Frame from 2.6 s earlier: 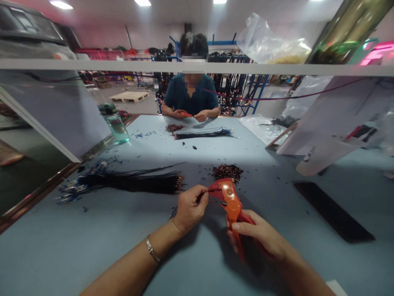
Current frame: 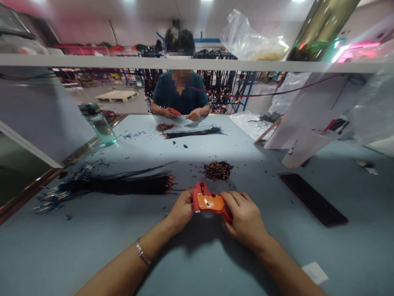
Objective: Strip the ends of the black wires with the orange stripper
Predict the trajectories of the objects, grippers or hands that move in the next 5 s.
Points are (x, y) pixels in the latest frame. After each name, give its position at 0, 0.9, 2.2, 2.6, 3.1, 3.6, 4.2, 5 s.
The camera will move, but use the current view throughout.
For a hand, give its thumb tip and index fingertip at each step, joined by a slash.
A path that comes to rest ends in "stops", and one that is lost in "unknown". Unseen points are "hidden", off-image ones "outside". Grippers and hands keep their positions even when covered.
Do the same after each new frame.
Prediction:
orange and red wire stripper: (214, 204) (214, 204) (210, 214) (225, 196) (232, 187) (232, 188) (234, 186) (233, 190)
small bunch of black wires: (187, 202) (188, 203) (185, 193) (187, 193) (188, 192) (187, 195) stops
left hand: (204, 204)/(205, 203) (206, 203)/(207, 206) (188, 189)/(190, 194) (189, 190)/(191, 194) (189, 190)/(193, 193) (189, 190)/(192, 195) (188, 191)/(189, 197) (187, 190)/(190, 189)
right hand: (216, 211)/(211, 196) (214, 208)/(214, 209) (208, 236)/(193, 231) (220, 219)/(208, 205) (224, 204)/(213, 193) (225, 204)/(214, 194) (225, 206)/(215, 194) (222, 211)/(212, 197)

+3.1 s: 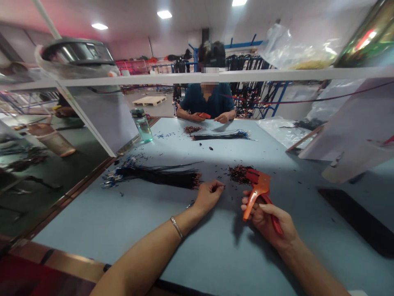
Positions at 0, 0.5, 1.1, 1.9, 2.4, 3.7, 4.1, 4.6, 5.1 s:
orange and red wire stripper: (261, 191) (261, 192) (262, 190) (262, 194) (264, 196) (244, 210) (251, 205) (247, 207) (248, 207)
right hand: (251, 206)/(240, 195) (251, 207)/(240, 196) (252, 208)/(241, 196) (248, 212)/(238, 198) (253, 215)/(239, 199) (243, 213)/(236, 195) (246, 222)/(234, 213) (243, 225)/(231, 218) (244, 223)/(232, 219)

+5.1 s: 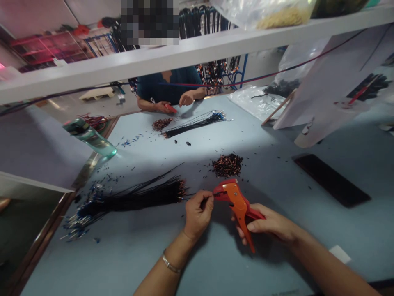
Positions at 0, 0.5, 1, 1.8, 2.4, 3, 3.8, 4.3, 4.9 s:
orange and red wire stripper: (239, 206) (240, 207) (240, 206) (250, 193) (231, 213) (230, 215) (230, 211) (227, 203) (247, 192)
left hand: (203, 199)/(207, 201) (204, 199)/(206, 202) (203, 199)/(206, 203) (201, 195)/(202, 198) (211, 206)/(210, 207) (219, 214)/(216, 212) (222, 212)/(218, 213) (220, 206)/(220, 204) (197, 190)/(201, 191)
right hand: (240, 229)/(227, 222) (233, 224)/(233, 226) (229, 224)/(235, 230) (236, 213)/(235, 210) (229, 211)/(224, 196) (229, 210)/(224, 197) (230, 208)/(226, 204) (228, 205)/(225, 204) (236, 212)/(227, 203)

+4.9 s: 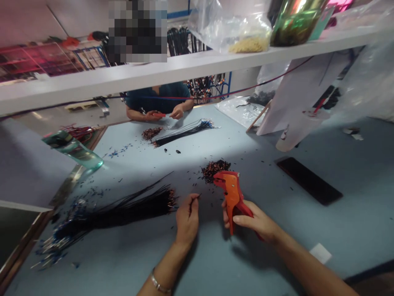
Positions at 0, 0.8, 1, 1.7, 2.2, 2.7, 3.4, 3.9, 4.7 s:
orange and red wire stripper: (234, 197) (227, 209) (227, 209) (227, 211) (227, 212) (228, 213) (228, 212) (233, 203) (218, 223)
left hand: (188, 199)/(191, 199) (192, 202)/(196, 201) (194, 202)/(198, 203) (194, 204)/(197, 205) (194, 206)/(197, 206) (193, 206)/(197, 208) (193, 205)/(196, 208) (190, 203)/(194, 206) (202, 216)/(199, 211)
right hand: (225, 219)/(217, 210) (227, 232)/(216, 227) (227, 233)/(216, 226) (227, 235)/(215, 229) (221, 232)/(219, 232) (219, 231)/(224, 237) (216, 229)/(229, 242) (223, 220)/(228, 229) (218, 221)/(212, 206)

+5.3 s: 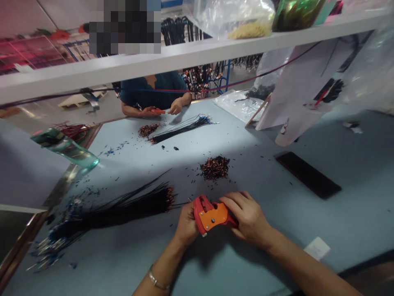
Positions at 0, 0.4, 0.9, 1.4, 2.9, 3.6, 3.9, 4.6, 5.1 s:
orange and red wire stripper: (218, 215) (218, 215) (218, 212) (225, 203) (227, 208) (227, 210) (227, 210) (227, 209) (228, 205)
left hand: (209, 217)/(205, 214) (212, 219)/(206, 218) (208, 216)/(208, 216) (199, 203)/(202, 205) (191, 203)/(194, 202) (191, 205)/(195, 206) (191, 204)/(195, 205) (191, 203)/(195, 204) (191, 202)/(193, 202)
right hand: (216, 217)/(211, 202) (217, 214)/(212, 206) (219, 213)/(214, 210) (219, 212)/(214, 202) (225, 233)/(215, 226) (221, 233)/(218, 230) (219, 232)/(220, 232) (215, 228)/(226, 238) (216, 224)/(229, 235)

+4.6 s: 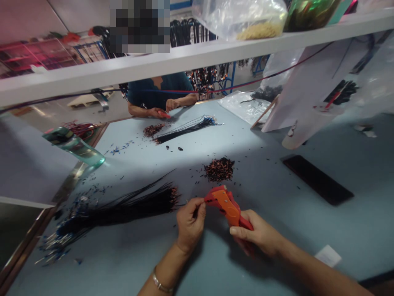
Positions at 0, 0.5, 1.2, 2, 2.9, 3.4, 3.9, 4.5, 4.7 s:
orange and red wire stripper: (232, 211) (233, 208) (237, 203) (236, 207) (224, 218) (224, 218) (223, 217) (220, 209) (224, 206)
left hand: (195, 205)/(199, 205) (195, 203)/(198, 203) (194, 204)/(197, 205) (194, 204)/(196, 204) (194, 201)/(196, 203) (210, 216)/(210, 215) (216, 217)/(213, 219) (209, 212)/(213, 218) (204, 206)/(207, 207)
right hand: (220, 231)/(231, 241) (221, 227)/(234, 239) (228, 216)/(234, 224) (227, 226)/(223, 220) (227, 220)/(218, 204) (227, 220)/(218, 203) (223, 218)/(216, 205) (225, 216)/(221, 215) (224, 212)/(218, 202)

